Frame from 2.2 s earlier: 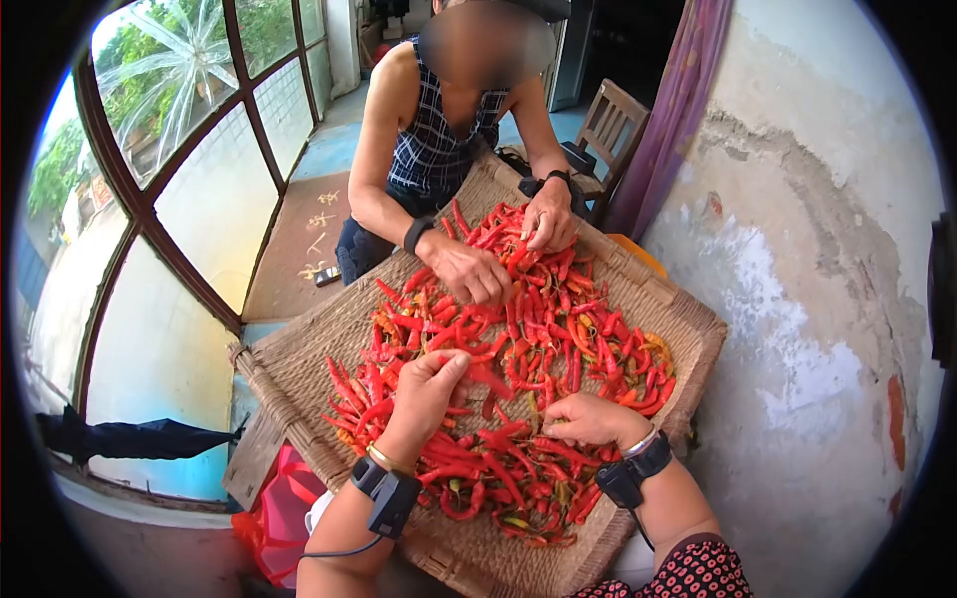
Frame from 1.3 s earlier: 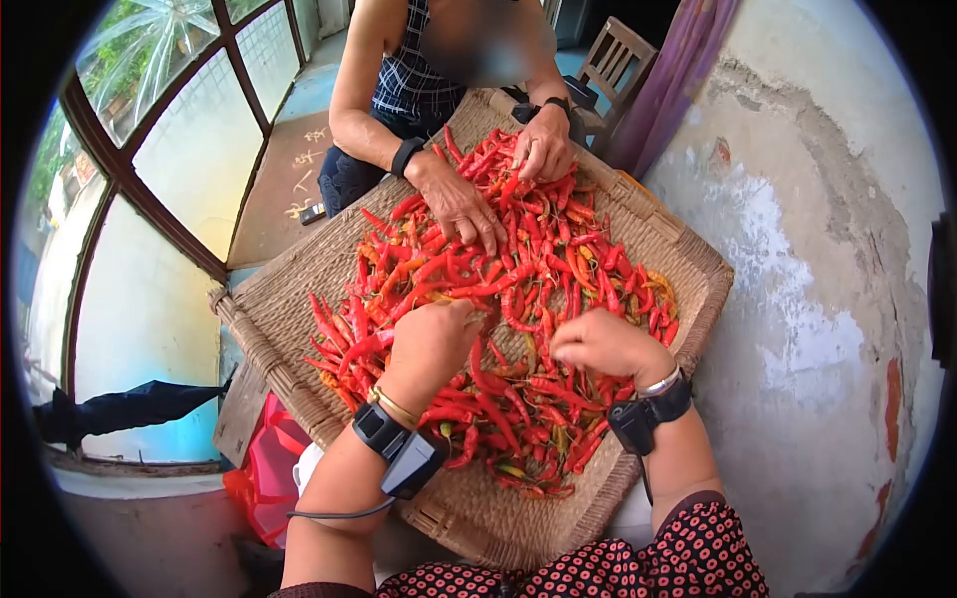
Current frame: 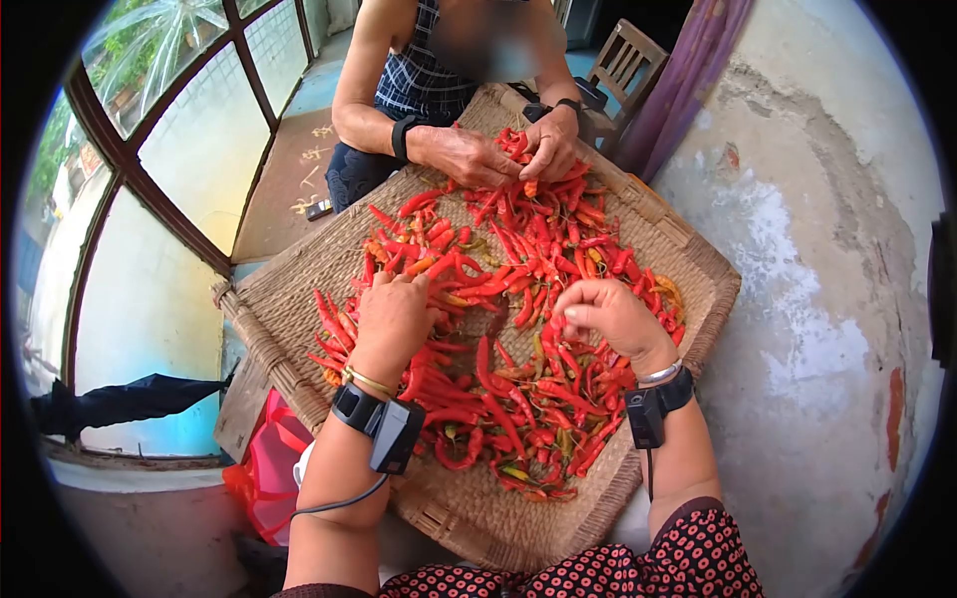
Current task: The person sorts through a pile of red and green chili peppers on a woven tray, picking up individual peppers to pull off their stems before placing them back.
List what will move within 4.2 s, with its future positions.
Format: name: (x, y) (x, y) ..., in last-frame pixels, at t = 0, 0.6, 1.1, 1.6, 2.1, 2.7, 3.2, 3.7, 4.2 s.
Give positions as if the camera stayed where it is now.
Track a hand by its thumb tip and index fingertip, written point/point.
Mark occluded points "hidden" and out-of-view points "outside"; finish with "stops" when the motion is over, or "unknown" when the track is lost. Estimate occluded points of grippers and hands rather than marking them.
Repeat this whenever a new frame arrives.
left hand: (433, 316)/(422, 288) (458, 305)/(453, 277) (471, 322)/(473, 315) (474, 332)/(474, 332) (510, 322)/(511, 316) (504, 414)/(505, 394) (502, 403)/(496, 398) (521, 348)/(518, 358) (490, 315)/(497, 321)
right hand: (566, 308)/(557, 309) (552, 308)/(553, 295) (552, 352)/(564, 346) (600, 260)/(594, 244) (551, 348)/(541, 341) (598, 294)/(608, 260) (615, 294)/(620, 279) (639, 286)/(629, 272) (554, 316)/(547, 291)

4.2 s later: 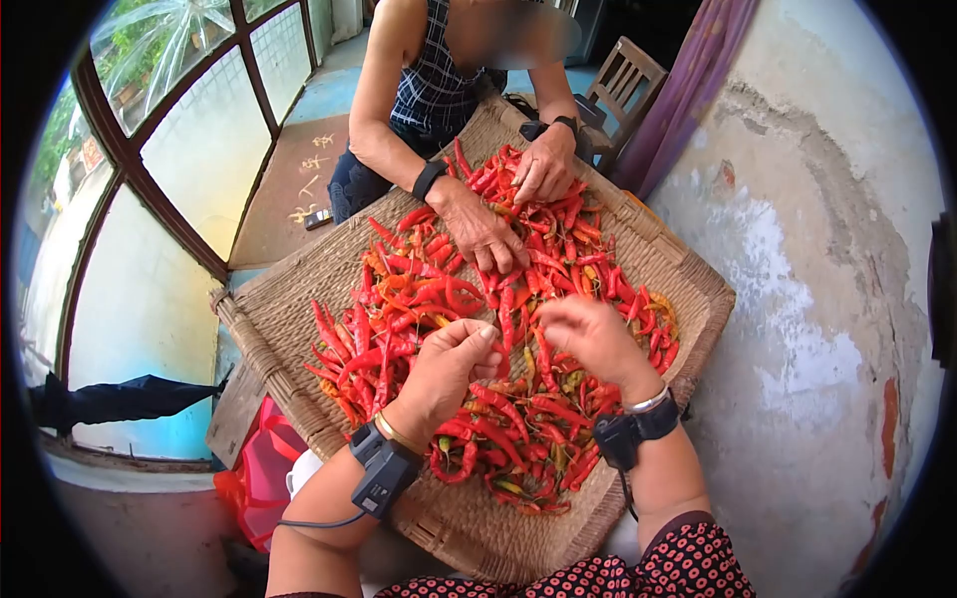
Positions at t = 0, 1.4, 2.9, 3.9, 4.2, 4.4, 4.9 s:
left hand: (487, 329)/(494, 335) (473, 397)/(471, 398) (447, 324)/(427, 275) (368, 259)/(337, 190) (300, 282)/(303, 256) (446, 371)/(440, 348) (485, 301)/(477, 298)
right hand: (550, 331)/(543, 306) (584, 305)/(578, 297) (531, 370)/(528, 349) (515, 416)/(495, 383) (509, 406)/(502, 390) (510, 413)/(509, 396) (539, 398)/(537, 388)

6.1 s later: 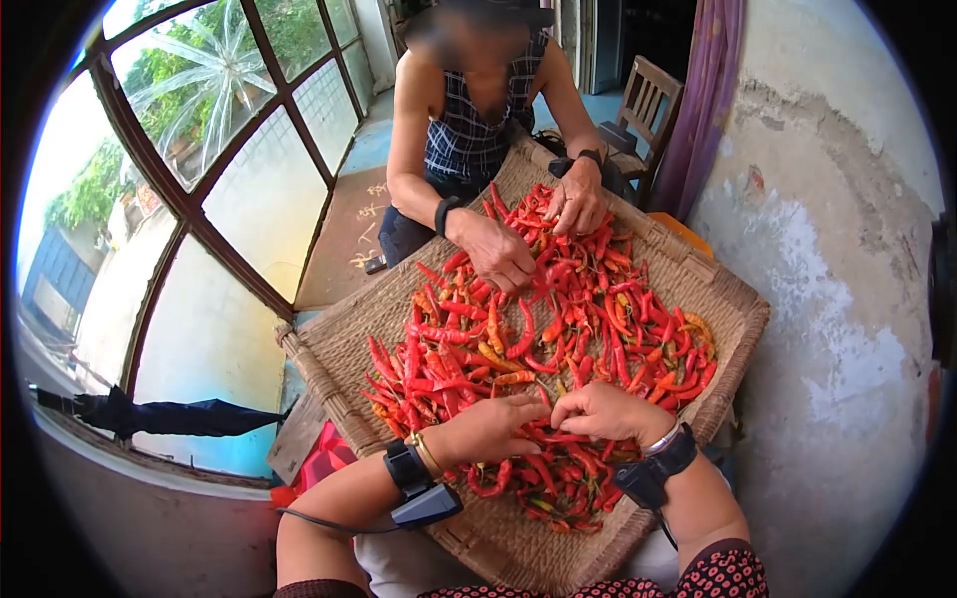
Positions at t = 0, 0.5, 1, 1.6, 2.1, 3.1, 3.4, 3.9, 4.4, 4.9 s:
small red chili pepper: hidden hidden hidden hidden hidden hidden (563, 385) (562, 411) hidden hidden
left hand: (534, 446)/(553, 401) (542, 443)/(544, 434) (548, 332)/(543, 318) (528, 413)/(522, 408) (516, 376)/(508, 373) (527, 437)/(530, 416) (564, 413)/(561, 383) (561, 433)/(557, 396) (527, 434)/(520, 417) (536, 428)/(533, 425)
right hand: (566, 430)/(559, 430) (576, 411)/(575, 405) (600, 356)/(599, 355) (567, 438)/(563, 413) (572, 392)/(577, 402) (572, 403)/(581, 399) (567, 406)/(557, 361) (563, 401)/(558, 393) (565, 403)/(561, 381) (554, 438)/(551, 421)

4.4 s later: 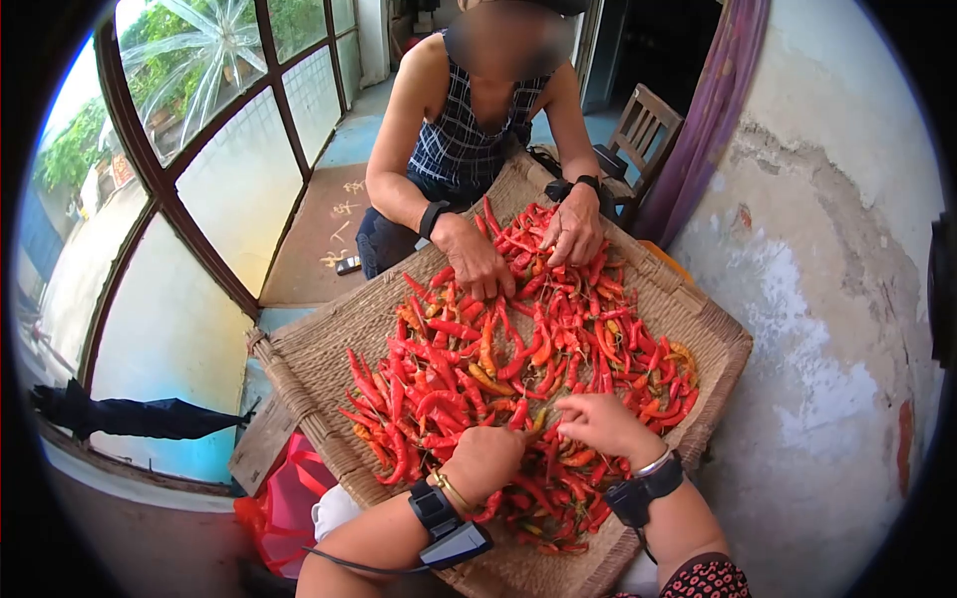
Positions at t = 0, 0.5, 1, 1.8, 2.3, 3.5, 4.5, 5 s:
olive green chili pepper: hidden (536, 429) (461, 338) (449, 359) (449, 341) stops
left hand: (520, 460)/(513, 443) (531, 455)/(527, 452) (427, 326)/(438, 329) (424, 330)/(425, 314) (530, 406)/(546, 404) (527, 478)/(526, 455) (532, 429)/(524, 429) (534, 403)/(554, 397)
right hand: (561, 430)/(556, 407) (547, 464)/(544, 447) (551, 463)/(548, 441) (603, 425)/(594, 420) (570, 401)/(565, 380) (554, 433)/(549, 410) (595, 428)/(586, 423) (532, 438)/(532, 421)

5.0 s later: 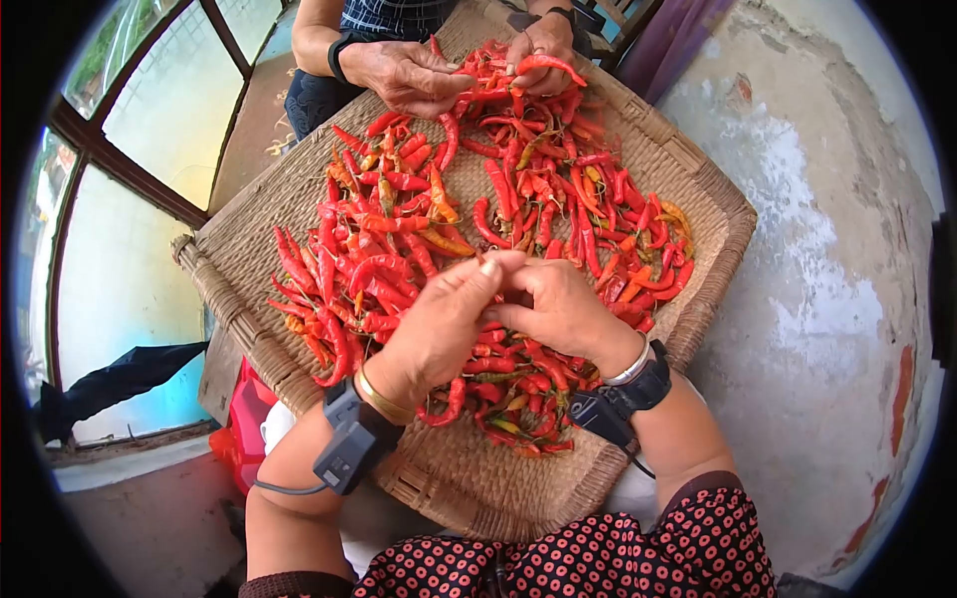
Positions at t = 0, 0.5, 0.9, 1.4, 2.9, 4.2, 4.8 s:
left hand: (492, 263)/(522, 256) (481, 337)/(457, 322) (465, 326)/(454, 325) (495, 323)/(492, 319) (493, 341)/(480, 333) (506, 342)/(492, 322) (521, 303)/(522, 288)
right hand: (494, 313)/(494, 290) (543, 226)/(536, 216) (531, 296)/(546, 291) (524, 263)/(516, 237) (566, 279)/(551, 272) (566, 283)/(552, 261) (526, 311)/(530, 298)

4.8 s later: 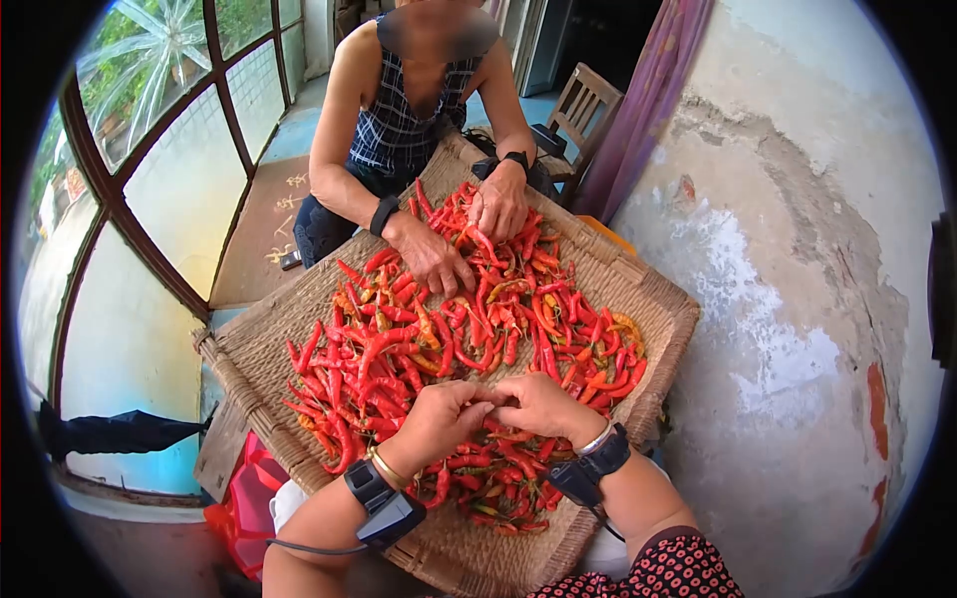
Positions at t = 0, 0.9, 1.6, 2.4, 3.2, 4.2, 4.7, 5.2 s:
left hand: (490, 408)/(491, 397) (464, 388)/(462, 363) (488, 409)/(488, 402) (351, 308)/(389, 298) (318, 312)/(353, 305) (514, 455)/(493, 366) (478, 468)/(479, 436) (479, 465)/(477, 435)
right hand: (495, 414)/(498, 405) (517, 452)/(515, 429) (497, 421)/(491, 423) (593, 301)/(572, 290) (626, 302)/(611, 298) (591, 235)/(592, 210) (567, 330)/(583, 300) (569, 349)/(576, 341)

